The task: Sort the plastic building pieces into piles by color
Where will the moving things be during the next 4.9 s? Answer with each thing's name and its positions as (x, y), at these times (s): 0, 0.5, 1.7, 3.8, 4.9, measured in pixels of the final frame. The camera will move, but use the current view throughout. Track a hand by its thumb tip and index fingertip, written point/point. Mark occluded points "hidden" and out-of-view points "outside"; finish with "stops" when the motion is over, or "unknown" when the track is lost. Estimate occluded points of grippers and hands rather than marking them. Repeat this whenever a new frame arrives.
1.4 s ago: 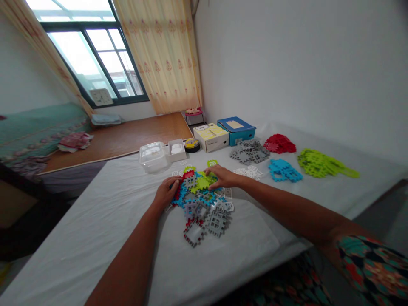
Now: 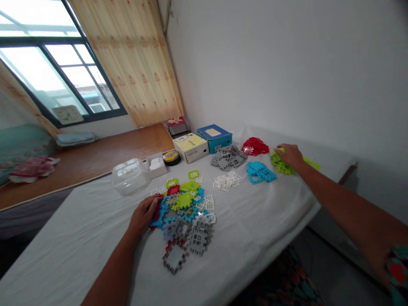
lime green plastic tile: hidden hidden hidden (182, 189) (191, 184)
left hand: (158, 200)/(162, 199) (164, 205)/(168, 203) (163, 204)/(166, 202) (163, 203)/(166, 202) (166, 207)/(170, 202)
right hand: (272, 150)/(275, 148) (189, 204)/(185, 194) unknown

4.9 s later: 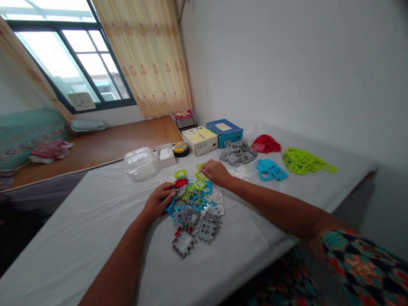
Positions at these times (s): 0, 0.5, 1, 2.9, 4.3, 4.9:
lime green plastic tile: (200, 175) (301, 147) hidden hidden hidden hidden
red plastic tile: (182, 183) (182, 183) (182, 183) (272, 137) hidden hidden
red plastic gear: hidden hidden hidden (165, 186) (173, 187) (216, 157)
left hand: (175, 195)/(179, 190) (174, 195)/(177, 190) (176, 195)/(181, 189) (153, 182)/(159, 188) (156, 184)/(162, 185) (156, 184)/(161, 186)
right hand: (201, 170)/(201, 171) (300, 144)/(299, 144) (279, 149)/(274, 146) (267, 131)/(269, 129) (175, 193)/(170, 186) (217, 154)/(214, 153)

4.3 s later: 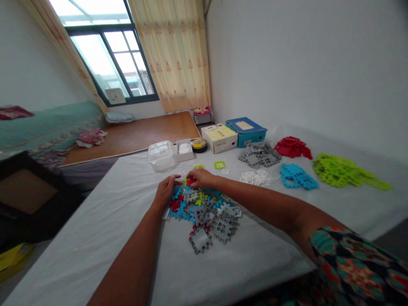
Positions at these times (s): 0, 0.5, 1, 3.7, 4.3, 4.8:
red plastic gear: (190, 181) (235, 156) hidden hidden hidden hidden
right hand: (191, 187)/(187, 180) (236, 153)/(233, 151) unknown

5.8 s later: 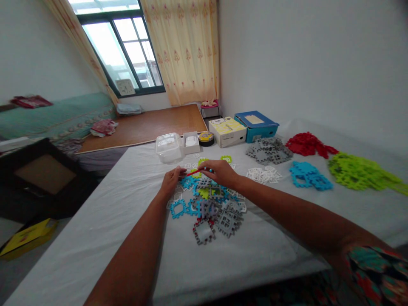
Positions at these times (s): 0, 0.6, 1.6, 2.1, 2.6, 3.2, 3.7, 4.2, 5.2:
red plastic gear: (194, 171) (212, 169) (318, 136) hidden hidden hidden hidden hidden hidden
grey toothed square frame: (204, 232) (204, 232) (204, 232) (204, 232) (204, 232) (204, 232) (204, 224) (215, 200) (216, 205)
red toothed square frame: hidden hidden hidden hidden hidden (201, 226) (201, 226) (201, 226) (220, 209)
right hand: (202, 174)/(198, 173) (218, 169)/(217, 167) (320, 133)/(319, 132) unknown

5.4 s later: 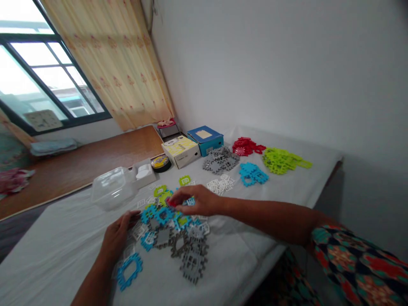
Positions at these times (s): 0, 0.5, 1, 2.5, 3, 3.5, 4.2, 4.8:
red toothed square frame: (172, 202) (243, 141) hidden hidden hidden hidden hidden hidden
lime green toothed frame: (193, 192) (193, 192) (190, 197) (207, 177) (280, 165) hidden hidden hidden
lime green gear: hidden (166, 198) (166, 198) (166, 198) (166, 198) (166, 198) (170, 201) (261, 170)
left hand: (133, 212)/(141, 214) (132, 211)/(140, 214) (133, 212)/(142, 214) (135, 212)/(142, 214) (137, 212)/(144, 213) (139, 215)/(148, 219) (137, 214)/(148, 218) (139, 213)/(146, 215)
right hand: (179, 211)/(172, 204) (245, 143)/(244, 141) (194, 203)/(189, 196) (209, 185)/(207, 176) (272, 166)/(275, 157) (178, 208)/(174, 200) (172, 204)/(171, 201) (267, 169)/(265, 164)

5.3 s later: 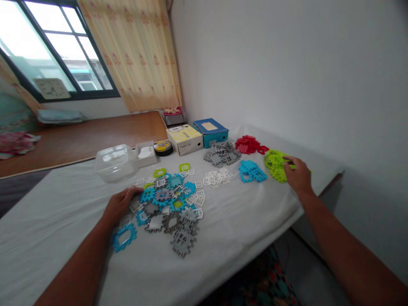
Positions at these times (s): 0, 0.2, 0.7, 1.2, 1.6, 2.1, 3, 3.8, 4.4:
small lime green square: (185, 167) (185, 167) (185, 168) (184, 180) (187, 174) (225, 173) hidden hidden hidden
small lime green ring tile: (160, 173) (160, 173) (160, 173) (160, 173) (160, 173) (160, 173) (160, 173) (164, 176) (266, 153)
right hand: (283, 164)/(281, 159) (232, 175)/(228, 171) (187, 170)/(182, 164) (183, 180)/(182, 176) (190, 176)/(185, 173) (231, 174)/(226, 171) (206, 185)/(202, 181) (161, 179)/(168, 175) (269, 155)/(269, 154)

